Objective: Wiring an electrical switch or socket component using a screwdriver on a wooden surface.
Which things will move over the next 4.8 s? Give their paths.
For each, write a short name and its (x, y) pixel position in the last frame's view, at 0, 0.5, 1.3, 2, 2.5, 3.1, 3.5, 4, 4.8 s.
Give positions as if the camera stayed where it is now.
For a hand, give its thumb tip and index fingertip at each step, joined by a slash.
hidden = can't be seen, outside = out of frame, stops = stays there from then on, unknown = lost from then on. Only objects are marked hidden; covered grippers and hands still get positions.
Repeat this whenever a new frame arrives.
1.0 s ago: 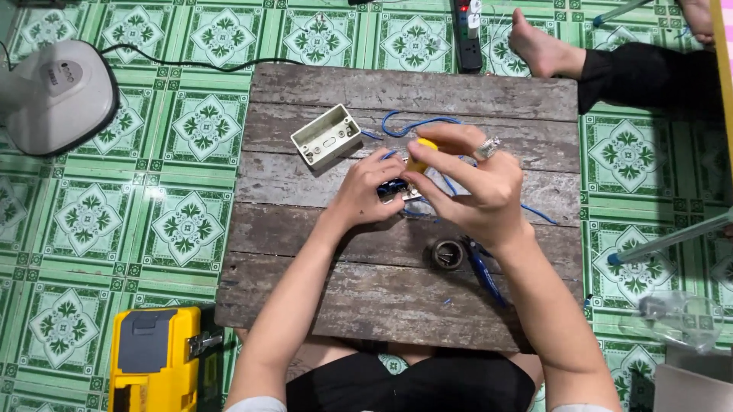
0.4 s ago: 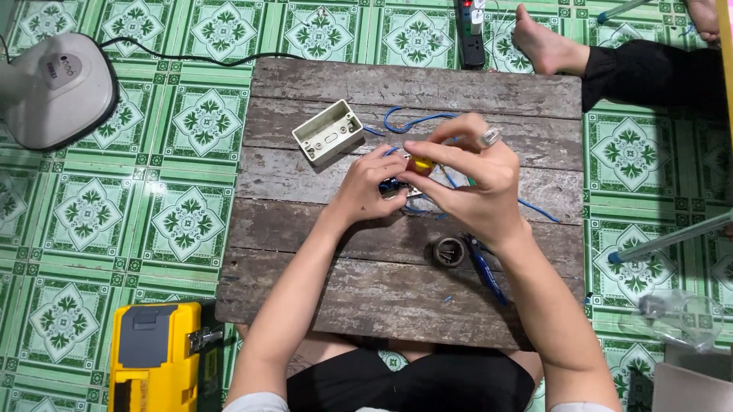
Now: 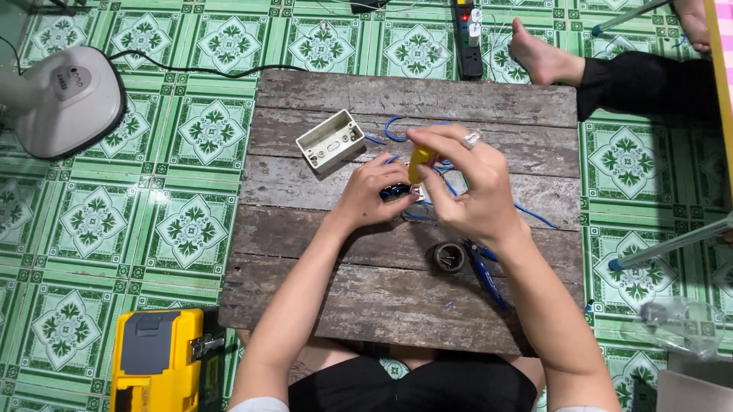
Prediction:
yellow and red screwdriver: (420, 161) (434, 154) (428, 163) (437, 149) (428, 156) (429, 153) (431, 156) (420, 154) (437, 159)
right hand: (419, 160)/(409, 132) (416, 183)/(421, 161) (403, 188)/(410, 174) (417, 178)/(422, 156) (412, 182)/(415, 167) (415, 181)/(412, 160) (415, 181)/(412, 163) (419, 177)/(414, 163) (414, 183)/(415, 156)

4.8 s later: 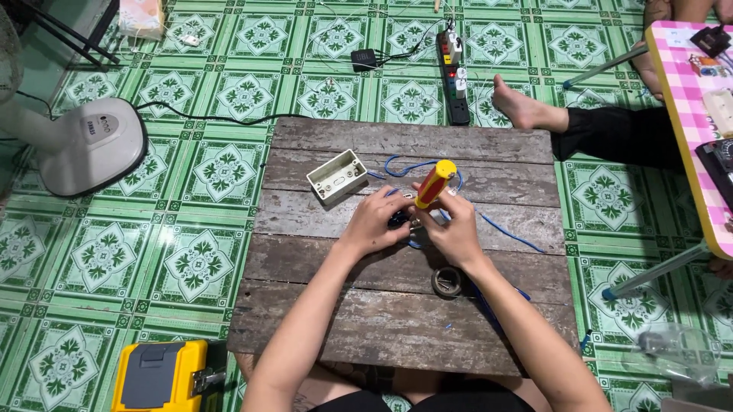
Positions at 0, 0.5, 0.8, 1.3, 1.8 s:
yellow and red screwdriver: (432, 188) (457, 183) (455, 181) (480, 174) (516, 177)
white and black electrical socket: (401, 215) (405, 217) (404, 216) (395, 210) (376, 209)
left hand: (409, 223)/(411, 207) (408, 220)/(414, 202) (410, 219)/(412, 204) (397, 209)/(403, 193) (431, 228)/(433, 224)
right hand: (412, 209)/(412, 185) (424, 200)/(428, 182) (423, 201)/(429, 180) (446, 199)/(458, 173) (467, 196)/(482, 173)

